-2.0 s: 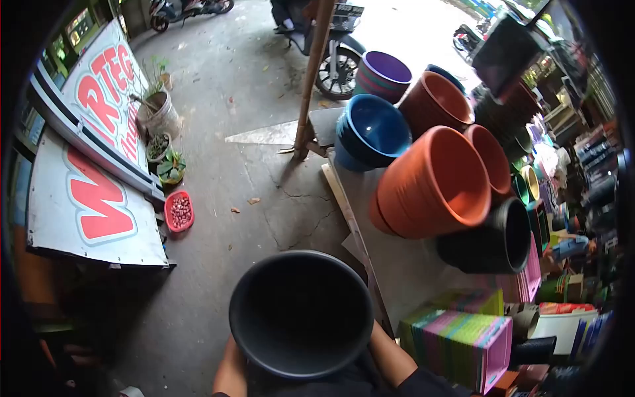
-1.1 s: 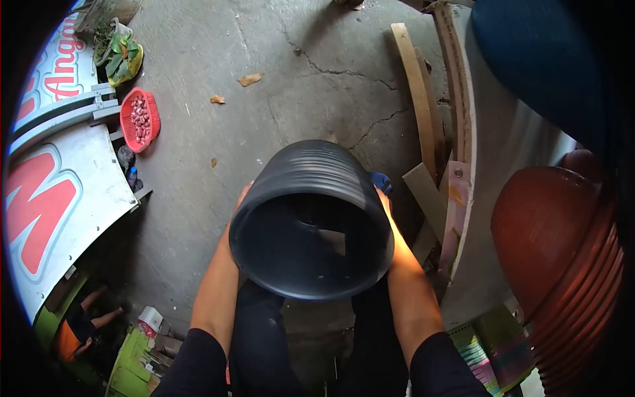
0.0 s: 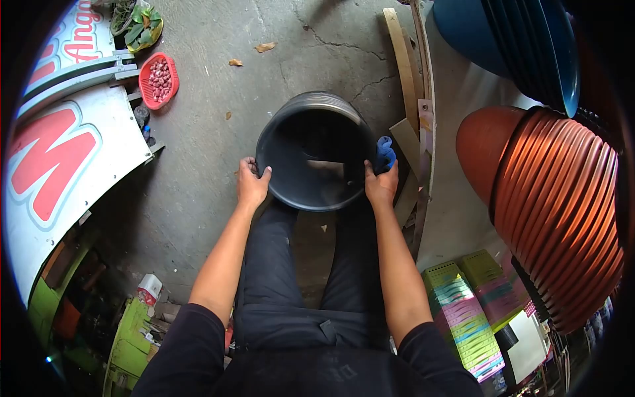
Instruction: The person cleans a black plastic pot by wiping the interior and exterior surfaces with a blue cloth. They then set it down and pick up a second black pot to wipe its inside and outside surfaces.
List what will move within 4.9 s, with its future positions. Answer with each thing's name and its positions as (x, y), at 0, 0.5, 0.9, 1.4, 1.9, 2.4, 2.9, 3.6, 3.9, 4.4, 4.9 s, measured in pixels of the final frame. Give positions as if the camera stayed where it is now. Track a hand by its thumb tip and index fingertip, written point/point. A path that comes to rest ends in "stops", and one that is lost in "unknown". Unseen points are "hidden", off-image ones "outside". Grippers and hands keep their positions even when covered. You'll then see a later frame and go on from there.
black plastic pot: (316, 157) (316, 160) (320, 200) (275, 339) outside hidden hidden outside outside outside outside
blue cloth: (385, 154) (388, 155) (428, 197) (469, 372) (281, 315) (251, 339) (273, 374) (265, 370) hidden (478, 317) outside
left hand: (269, 169)/(252, 161) (274, 167)/(262, 166) (257, 214)/(255, 187) (204, 346)/(168, 335) outside unknown
right hand: (369, 162)/(389, 155) (367, 166)/(378, 158) (399, 204)/(410, 183) (442, 389)/(466, 360) (311, 332)/(307, 307) (270, 357)/(275, 331) (275, 384)/(259, 361) (258, 389)/(270, 351) unknown

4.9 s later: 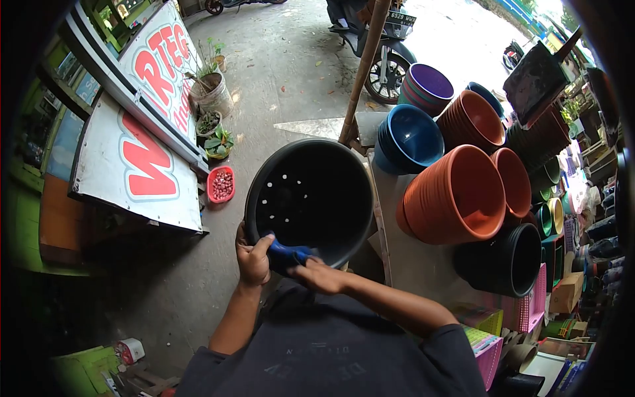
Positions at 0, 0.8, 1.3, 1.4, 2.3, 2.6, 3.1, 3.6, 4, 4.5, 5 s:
black plastic pot: (310, 206) (297, 214) (307, 211) (319, 220) (305, 196) (281, 181) (307, 188) (289, 184) (289, 194) (286, 196) (284, 203)
blue cloth: (290, 255) (310, 257) (268, 226) (294, 187) (296, 241) (336, 232) (277, 239) (322, 238) (324, 244) (322, 242) (305, 245)
left hand: (269, 234)/(263, 220) (248, 234)/(245, 224) (251, 234)/(255, 229) (261, 237)/(264, 227) (268, 216)/(270, 197) (251, 201)/(249, 186) (263, 209)/(262, 189) (241, 198)/(231, 170) (244, 219)/(235, 179) (245, 221)/(233, 183) (277, 248)/(275, 245)
right hand: (291, 276)/(287, 267) (318, 271)/(317, 254) (261, 244)/(257, 257) (290, 187)/(276, 195) (310, 262)/(304, 248) (367, 241)/(345, 230) (275, 256)/(277, 219) (319, 252)/(309, 238) (323, 256)/(314, 243) (326, 251)/(315, 240) (316, 251)/(306, 238)

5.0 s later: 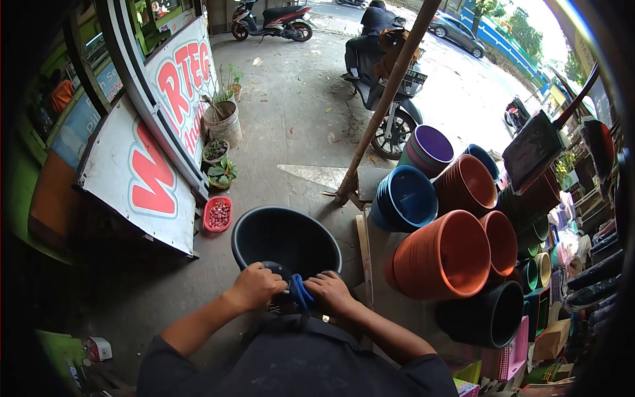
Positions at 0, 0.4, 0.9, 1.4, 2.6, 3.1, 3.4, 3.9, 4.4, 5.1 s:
black plastic pot: (287, 251) (291, 255) (286, 249) (301, 252) (298, 217) (308, 247) (315, 245) (317, 251) (334, 269) (339, 271)
blue cloth: (301, 291) (344, 266) (386, 232) (358, 241) (358, 250) (318, 216) (332, 222) (356, 232) (408, 246) (405, 265)
left hand: (275, 290)/(274, 288) (263, 299)/(260, 301) (264, 289)/(263, 287) (257, 242)/(285, 245) (225, 225)/(261, 215) (284, 242)/(291, 242) (258, 240)/(274, 238) (287, 241)/(300, 243) (288, 251)/(301, 253) (299, 253)/(313, 257)
right hand: (310, 298)/(303, 285) (349, 281)/(336, 271) (386, 232)/(388, 221) (338, 263)/(355, 231) (365, 227)/(348, 216) (306, 242)/(300, 214) (385, 223)/(365, 225) (331, 257)/(340, 228) (418, 258)/(406, 241) (390, 274)/(395, 259)

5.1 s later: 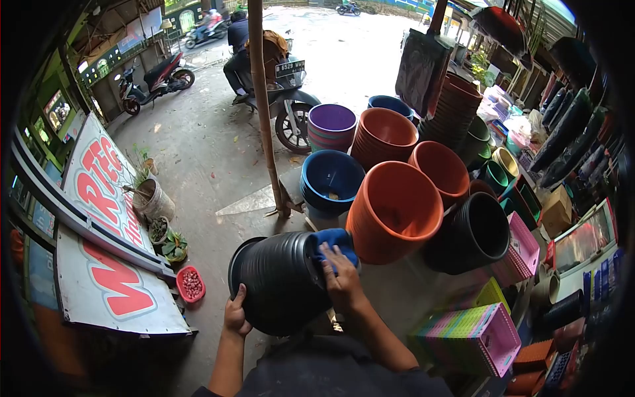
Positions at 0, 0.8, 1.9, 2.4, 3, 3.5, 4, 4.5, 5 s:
black plastic pot: (288, 282) (303, 299) (412, 288) stops
blue cloth: (336, 247) (372, 311) (403, 326) (412, 326) (347, 348) (309, 359) (275, 371) (245, 320) (281, 358)
left hand: (242, 285)/(258, 282) (280, 313)/(281, 307) (390, 309)/(394, 308) (407, 341)/(408, 329) (315, 343)/(311, 339) (290, 367)/(291, 359) (275, 374)/(274, 364) (238, 360)/(242, 352) (248, 360)/(253, 351)
right hand: (325, 263)/(325, 247) (380, 319)/(377, 309) (418, 314)/(419, 316) (414, 330)/(410, 326) (368, 349)/(365, 347) (314, 347)/(313, 342) (292, 368)/(290, 356) (292, 340)/(285, 334) (316, 350)/(311, 346)

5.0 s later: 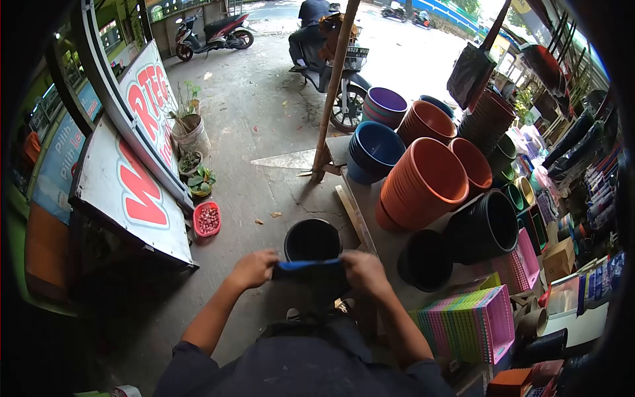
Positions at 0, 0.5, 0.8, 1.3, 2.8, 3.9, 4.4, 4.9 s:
blue cloth: (309, 271) (309, 301) (298, 289) (261, 272) (321, 294) (352, 270) (364, 249) (376, 246)
left hand: (271, 270)/(280, 261) (280, 294)/(286, 288) (260, 288)/(264, 278) (234, 261)/(238, 250) (315, 304)/(320, 285) (323, 290)/(331, 279) (315, 278)/(312, 270) (326, 278)/(322, 271)
right hand: (348, 265)/(343, 261) (344, 295)/(341, 292) (338, 312)/(340, 307) (289, 307)/(289, 292) (334, 288)/(340, 274) (363, 210)/(373, 200) (391, 200)/(402, 192) (410, 202)/(416, 195)

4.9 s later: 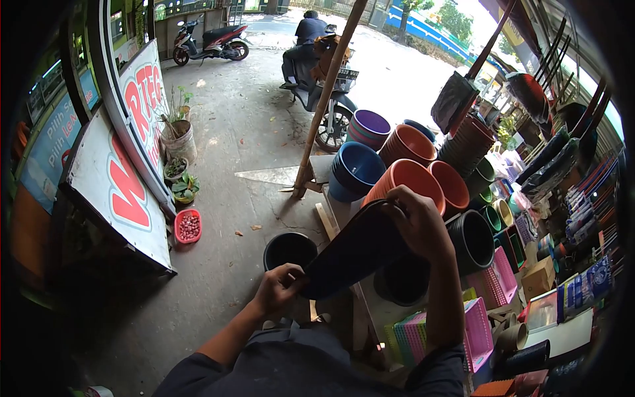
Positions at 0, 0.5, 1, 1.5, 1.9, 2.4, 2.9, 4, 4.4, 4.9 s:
blue cloth: (354, 250) (357, 256) (346, 273) (307, 267) (302, 263) (293, 266) (314, 286) (313, 270) (314, 266) (320, 269)
left hand: (306, 282)/(303, 274) (308, 296)/(311, 274) (300, 294)/(323, 298) (283, 265)/(301, 264) (272, 262)/(291, 260) (278, 267)/(293, 267) (289, 280)/(285, 274) (270, 274)/(260, 274) (268, 275)/(262, 276) (270, 264)/(267, 260)
right hand: (386, 209)/(392, 204) (388, 217)/(394, 210) (369, 213)/(377, 205) (317, 291)/(306, 272) (297, 304)/(290, 284) (295, 301)/(293, 263) (324, 302)/(312, 286) (319, 268)/(322, 261) (319, 263)/(321, 259) (324, 259)/(324, 259)

